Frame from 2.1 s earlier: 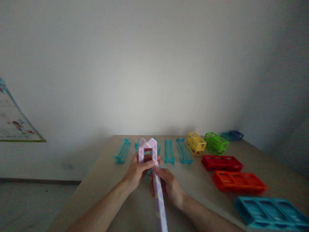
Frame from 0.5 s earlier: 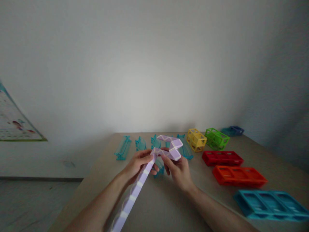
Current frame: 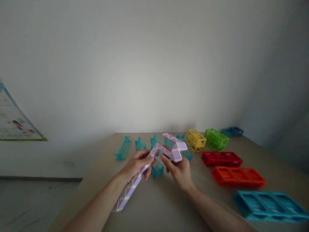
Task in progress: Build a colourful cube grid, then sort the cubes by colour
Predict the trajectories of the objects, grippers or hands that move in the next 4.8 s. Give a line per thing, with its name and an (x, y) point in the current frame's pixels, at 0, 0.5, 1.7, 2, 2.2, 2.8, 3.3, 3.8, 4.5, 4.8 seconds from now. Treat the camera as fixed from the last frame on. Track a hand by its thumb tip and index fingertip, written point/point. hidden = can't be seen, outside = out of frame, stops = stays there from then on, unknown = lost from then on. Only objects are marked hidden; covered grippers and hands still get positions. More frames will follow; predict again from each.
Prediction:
purple and white snake puzzle: (156, 150) (160, 151) (160, 147) (151, 143) (161, 158) (163, 165) (163, 165) (163, 169) (166, 173) (166, 173)
left hand: (155, 158)/(156, 160) (160, 158)/(161, 164) (154, 150)/(161, 160) (142, 145)/(149, 154) (152, 156)/(157, 169) (156, 165)/(156, 177) (156, 169)/(155, 174) (159, 164)/(160, 162) (160, 167)/(160, 165) (157, 169)/(156, 173)
right hand: (161, 157)/(162, 148) (167, 152)/(165, 155) (161, 156)/(162, 160) (172, 148)/(169, 148) (176, 145)/(164, 147) (163, 161)/(162, 166) (166, 157)/(163, 163) (163, 157)/(161, 158) (164, 159)/(159, 160) (165, 161)/(157, 164)

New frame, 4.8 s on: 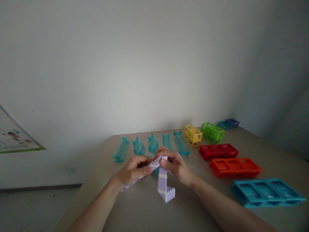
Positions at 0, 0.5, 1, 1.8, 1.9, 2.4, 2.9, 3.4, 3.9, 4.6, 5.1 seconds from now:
purple and white snake puzzle: (162, 171) (160, 168) (159, 169) (158, 170) (158, 169) (155, 169) (153, 167) (154, 167) (158, 154) (157, 158) (154, 162)
left hand: (154, 168)/(154, 172) (152, 159)/(152, 165) (152, 158)/(150, 167) (154, 162)/(144, 168) (155, 161)/(145, 167) (156, 160)/(154, 168) (154, 160)/(155, 164) (149, 164)/(151, 171) (151, 161)/(152, 165) (151, 156)/(150, 153) (147, 155)/(146, 158)
right hand: (161, 160)/(154, 163) (161, 153)/(156, 156) (161, 153)/(159, 160) (157, 157)/(155, 157) (157, 157)/(155, 155) (158, 156)/(154, 154) (162, 153)/(156, 151) (161, 158)/(153, 159) (162, 151)/(155, 151) (159, 156)/(152, 154) (158, 159)/(152, 160)

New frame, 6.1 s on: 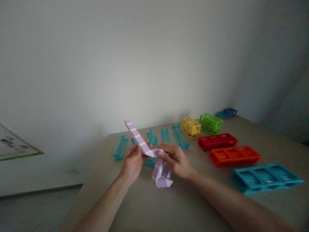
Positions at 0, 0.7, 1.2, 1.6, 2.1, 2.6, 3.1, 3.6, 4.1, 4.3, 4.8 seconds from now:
purple and white snake puzzle: (154, 153) (152, 161) (153, 155) (152, 156) (150, 158) (151, 161) (155, 148) (152, 144) (150, 142) (150, 144) (158, 167)
left hand: (142, 147)/(146, 142) (144, 155)/(151, 154) (147, 148)/(148, 147) (142, 149)/(149, 149) (144, 144)/(152, 153) (146, 147)/(150, 157) (146, 146)/(146, 144) (143, 147)/(141, 143) (143, 146)/(139, 140) (142, 146)/(140, 142) (146, 166)/(149, 145)
right hand: (158, 153)/(150, 151) (157, 158)/(151, 160) (155, 155)/(150, 153) (155, 153)/(150, 156) (160, 147)/(159, 150) (155, 160)/(153, 152) (160, 147)/(164, 145) (164, 145)/(160, 140) (158, 144)/(159, 149) (158, 146)/(158, 150) (167, 167)/(172, 170)

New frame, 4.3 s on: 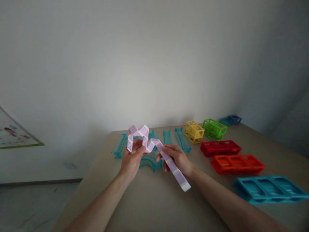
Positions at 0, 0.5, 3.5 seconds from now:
purple and white snake puzzle: (152, 144) (158, 168) (163, 186)
left hand: (145, 146)/(143, 142) (148, 166)/(152, 145) unknown
right hand: (162, 147)/(160, 151) (168, 168)/(173, 172) (158, 129)/(158, 132)

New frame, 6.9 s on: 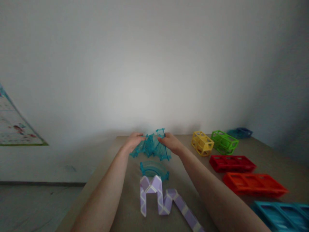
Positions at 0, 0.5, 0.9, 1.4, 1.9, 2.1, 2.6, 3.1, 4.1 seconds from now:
curved translucent teal track piece: (154, 171) (154, 171) (153, 171) (155, 134) (157, 139) hidden hidden hidden hidden
red magnetic tile block: (232, 164) (232, 164) (232, 164) (232, 164) (232, 164) (232, 164) (232, 164) (225, 162) (197, 164)
orange magnetic tile block: (254, 185) (254, 185) (254, 185) (254, 185) (254, 185) (254, 185) (254, 185) (228, 176) (203, 178)
light blue magnetic tile block: (285, 217) (285, 217) (285, 217) (285, 217) (285, 217) (285, 217) (285, 217) (249, 200) (217, 200)
left hand: (148, 139)/(148, 138) (148, 144)/(145, 141) (147, 143)/(144, 141) (153, 132)/(154, 134) unknown

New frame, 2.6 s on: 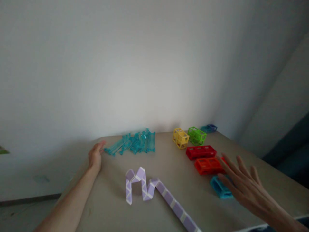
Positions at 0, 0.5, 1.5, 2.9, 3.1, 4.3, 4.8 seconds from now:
purple and white snake puzzle: (151, 189) (151, 189) (151, 189) (151, 189) (151, 189) (155, 192) (139, 171)
red magnetic tile block: (201, 152) (196, 151) (175, 155) (147, 143) (147, 144) (170, 132) (168, 133)
orange magnetic tile block: (209, 166) (196, 160) (178, 164) (147, 155) (147, 155) (165, 140) (163, 142)
light blue magnetic tile block: (223, 187) (206, 172) (185, 175) (147, 162) (146, 163) (159, 149) (158, 151)
left hand: (102, 144)/(107, 143) (114, 144)/(117, 141) (129, 162)/(143, 161) (143, 157)/(137, 142) (146, 162)/(141, 145) (135, 200)/(144, 190) (126, 165)/(128, 160)
right hand: (218, 173)/(215, 155) (199, 163)/(196, 152) (179, 168)/(178, 153) (156, 149)/(155, 139) (153, 150)/(153, 142) (173, 138)/(172, 133) (171, 138)/(170, 135)

